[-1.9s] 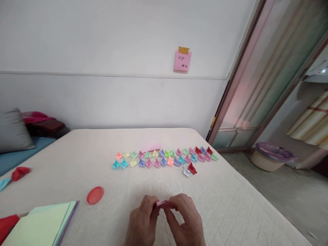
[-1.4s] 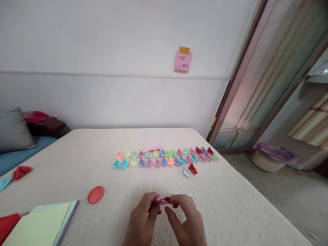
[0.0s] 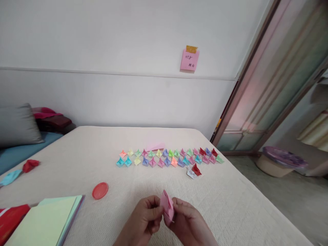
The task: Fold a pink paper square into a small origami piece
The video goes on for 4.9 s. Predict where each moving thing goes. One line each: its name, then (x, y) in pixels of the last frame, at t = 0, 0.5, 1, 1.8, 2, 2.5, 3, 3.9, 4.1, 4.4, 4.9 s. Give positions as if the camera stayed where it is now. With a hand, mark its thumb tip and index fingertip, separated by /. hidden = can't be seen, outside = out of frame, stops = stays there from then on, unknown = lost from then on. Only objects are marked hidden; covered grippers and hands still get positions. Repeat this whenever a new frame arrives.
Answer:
pink folded origami paper: (167, 207) (166, 207) (169, 209) (167, 199) (166, 201) (164, 205) (164, 209) (165, 204) (165, 202) (168, 207) (168, 206)
left hand: (166, 206)/(164, 211) (166, 203)/(161, 212) (164, 202)/(164, 195) (162, 203)/(162, 192) (165, 205)/(164, 194) (161, 198)/(162, 202) (163, 194)/(161, 208) (165, 202)/(164, 210) (162, 203)/(166, 202) (164, 204)/(166, 200) (163, 205)/(163, 204)
right hand: (173, 204)/(173, 209) (172, 204)/(173, 206) (170, 204)/(168, 202) (169, 199)/(168, 193) (169, 197)/(167, 198) (167, 198)/(166, 205) (167, 197)/(168, 209) (168, 200)/(168, 207) (171, 200)/(168, 200) (172, 199)/(171, 202) (172, 207)/(174, 206)

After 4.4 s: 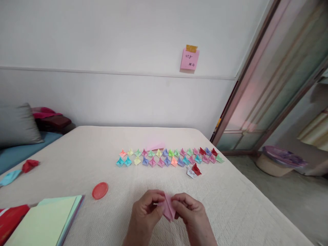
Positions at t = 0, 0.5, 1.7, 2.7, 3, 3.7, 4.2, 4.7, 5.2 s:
pink folded origami paper: (168, 207) (168, 206) (169, 205) (165, 202) (167, 200) (167, 201) (166, 202) stops
left hand: (164, 204)/(166, 200) (163, 205)/(163, 204) (164, 206)/(168, 212) (168, 204)/(167, 210) (168, 206)/(169, 209) (163, 200)/(161, 191) (160, 196)/(158, 189) (161, 197)/(156, 187) (165, 201)/(162, 211)
right hand: (172, 199)/(171, 202) (172, 207)/(174, 206) (174, 210)/(174, 212) (171, 208)/(173, 205) (168, 204)/(169, 209) (171, 199)/(172, 209) (170, 199)/(172, 211) (170, 200)/(172, 211) (167, 201)/(170, 212)

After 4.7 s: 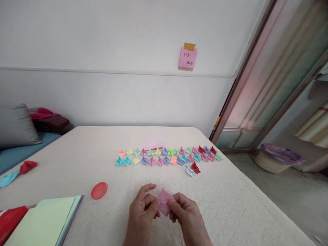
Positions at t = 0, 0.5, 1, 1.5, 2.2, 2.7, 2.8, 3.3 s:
pink folded origami paper: (165, 202) (162, 201) (167, 203) (165, 198) (170, 193) (162, 202) (162, 204) (166, 210)
left hand: (160, 196)/(155, 186) (163, 200)/(160, 209) (163, 200)/(159, 213) (167, 202)/(167, 207) (160, 207)/(167, 199) (163, 201)/(161, 205) (162, 203)/(161, 201) (162, 208)/(167, 215)
right hand: (168, 198)/(170, 210) (166, 199)/(168, 210) (165, 201)/(172, 212) (171, 196)/(174, 209) (172, 196)/(171, 200) (166, 201)/(168, 207) (165, 202)/(168, 207) (170, 207)/(169, 213)

